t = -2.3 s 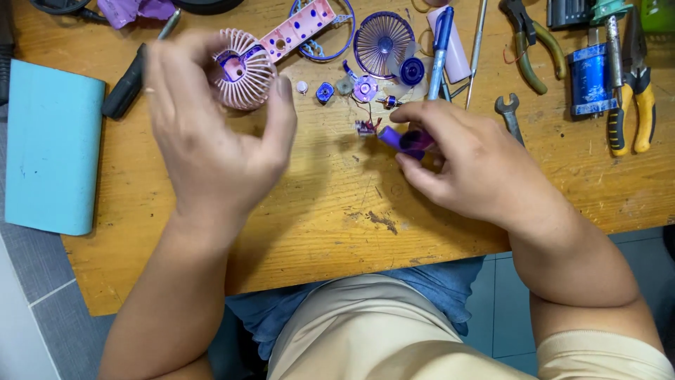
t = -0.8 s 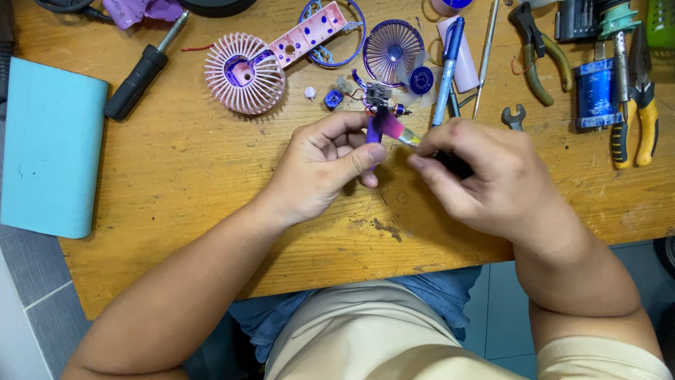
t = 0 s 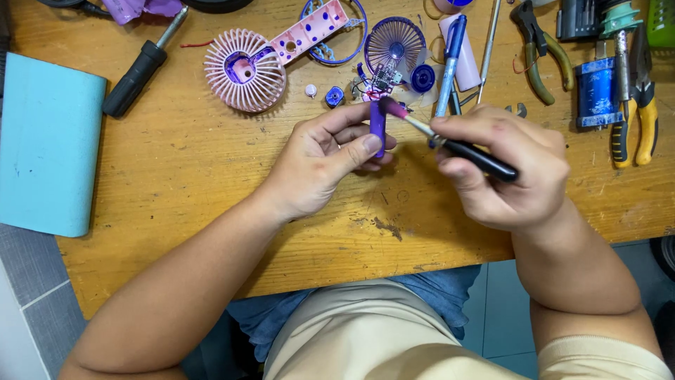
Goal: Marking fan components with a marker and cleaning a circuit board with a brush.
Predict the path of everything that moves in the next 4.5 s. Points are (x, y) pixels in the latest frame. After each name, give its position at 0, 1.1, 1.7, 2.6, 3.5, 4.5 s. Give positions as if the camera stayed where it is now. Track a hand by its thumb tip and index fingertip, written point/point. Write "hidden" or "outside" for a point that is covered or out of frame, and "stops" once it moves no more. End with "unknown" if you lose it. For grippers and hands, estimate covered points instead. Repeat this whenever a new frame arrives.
purple battery with wired circuit board: (378, 118) (369, 135) (374, 149) (360, 136) (361, 136) (375, 138)
pink-bristled brush with black handle: (447, 142) (438, 163) (444, 169) (407, 186) (420, 168) (439, 178)
left hand: (374, 144)/(389, 114) (374, 160)/(396, 121) (383, 167)/(387, 161) (358, 137)/(384, 127) (358, 132)/(391, 121) (364, 150)/(382, 133)
right hand: (435, 168)/(427, 133) (430, 186)/(420, 148) (444, 188)/(429, 149) (406, 209)/(397, 175) (413, 188)/(408, 159) (430, 191)/(423, 161)

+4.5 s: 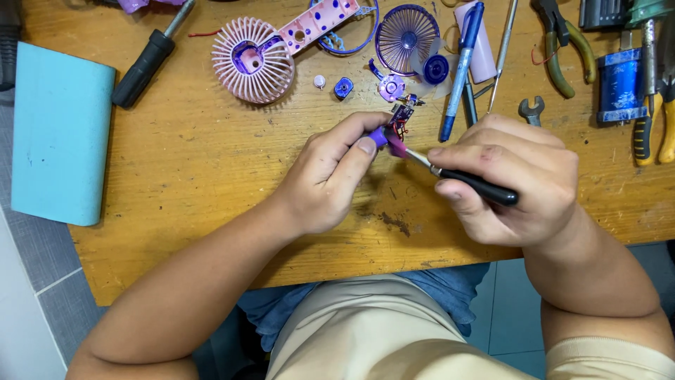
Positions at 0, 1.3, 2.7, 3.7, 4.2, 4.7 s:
purple battery with wired circuit board: (384, 131) (372, 105) (378, 139) (365, 137) stops
pink-bristled brush with black handle: (449, 173) (415, 181) (472, 180) (479, 146) (490, 148) (474, 143)
left hand: (372, 143)/(391, 125) (362, 122)/(382, 110) (380, 154)/(381, 135) (386, 155)/(383, 118) (387, 152)/(400, 115) (384, 150)/(399, 114)
right hand: (440, 187)/(433, 154) (411, 201)/(403, 167) (464, 197)/(447, 159) (488, 149)/(467, 125) (492, 156)/(472, 128) (475, 137)/(465, 126)

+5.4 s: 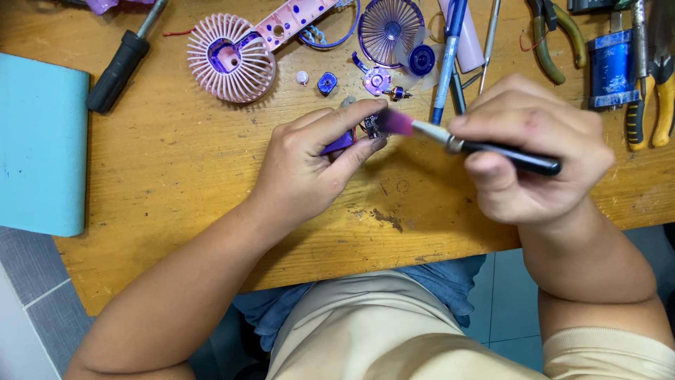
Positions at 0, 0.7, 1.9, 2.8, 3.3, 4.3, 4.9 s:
purple battery with wired circuit board: (352, 135) (336, 119) (338, 132) (345, 134) (348, 130) (354, 139) (354, 140)
pink-bristled brush with black handle: (468, 146) (440, 98) (386, 142) stops
blue marker pen: (448, 55) (448, 55) (447, 51) (468, 24) (499, 31) (509, 151) (485, 161)
blue marker cap: (437, 113) hidden hidden hidden (467, 90) (421, 86) (421, 86)
left hand: (371, 143)/(379, 103) (360, 124)/(354, 100) (362, 137)/(345, 110) (360, 143)/(342, 110) (364, 141)/(357, 110) (371, 143)/(368, 118) (372, 143)/(369, 118)
right hand: (457, 160)/(446, 127) (421, 145)/(420, 111) (451, 79)/(441, 28) (458, 59)/(434, 61) (487, 42)/(467, 40) (448, 164)/(448, 136) (432, 168)/(431, 143)

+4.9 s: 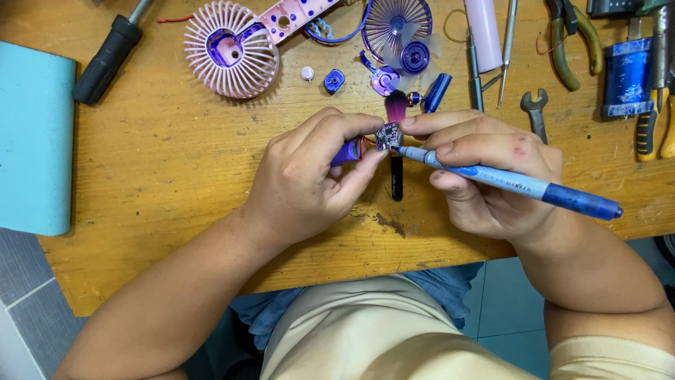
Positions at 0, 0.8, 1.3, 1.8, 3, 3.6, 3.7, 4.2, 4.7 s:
blue marker pen: (506, 179) (506, 184) (508, 184) (512, 183) (515, 186) (522, 188) (531, 187) (522, 192) (534, 193)
right hand: (445, 181)/(445, 154) (441, 178)/(442, 157) (441, 178)/(440, 156) (445, 180)/(445, 158) (443, 182)/(445, 161) (451, 179)/(453, 159) (454, 181)/(457, 159) (453, 182)/(453, 162) (460, 185)/(464, 159)

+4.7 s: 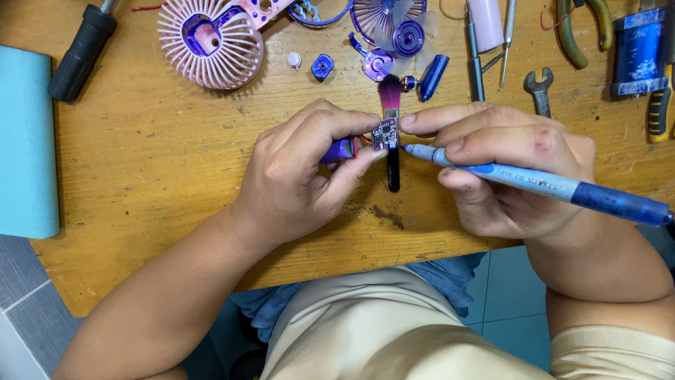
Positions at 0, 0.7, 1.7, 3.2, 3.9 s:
blue marker pen: (538, 183) (533, 183) (534, 184) (522, 189) (519, 193)
right hand: (457, 176)/(461, 148) (454, 178)/(456, 154) (452, 177)/(454, 154) (446, 182)/(444, 160) (440, 181)/(445, 162)

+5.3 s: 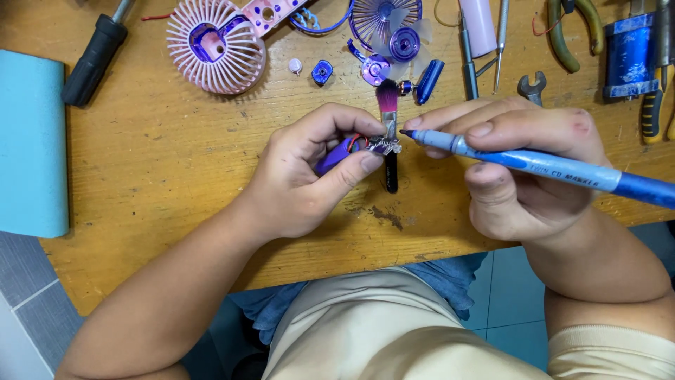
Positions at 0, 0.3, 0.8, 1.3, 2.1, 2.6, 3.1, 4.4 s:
blue marker pen: (540, 165) (541, 172) (468, 146) (466, 141) (525, 184) (511, 190) (510, 191) (514, 197)
right hand: (481, 172)/(477, 135) (483, 170)/(484, 139) (413, 152)/(432, 123) (412, 147)/(431, 119) (449, 184)/(443, 152) (439, 187)/(433, 158) (439, 186)/(437, 157) (438, 187)/(433, 162)

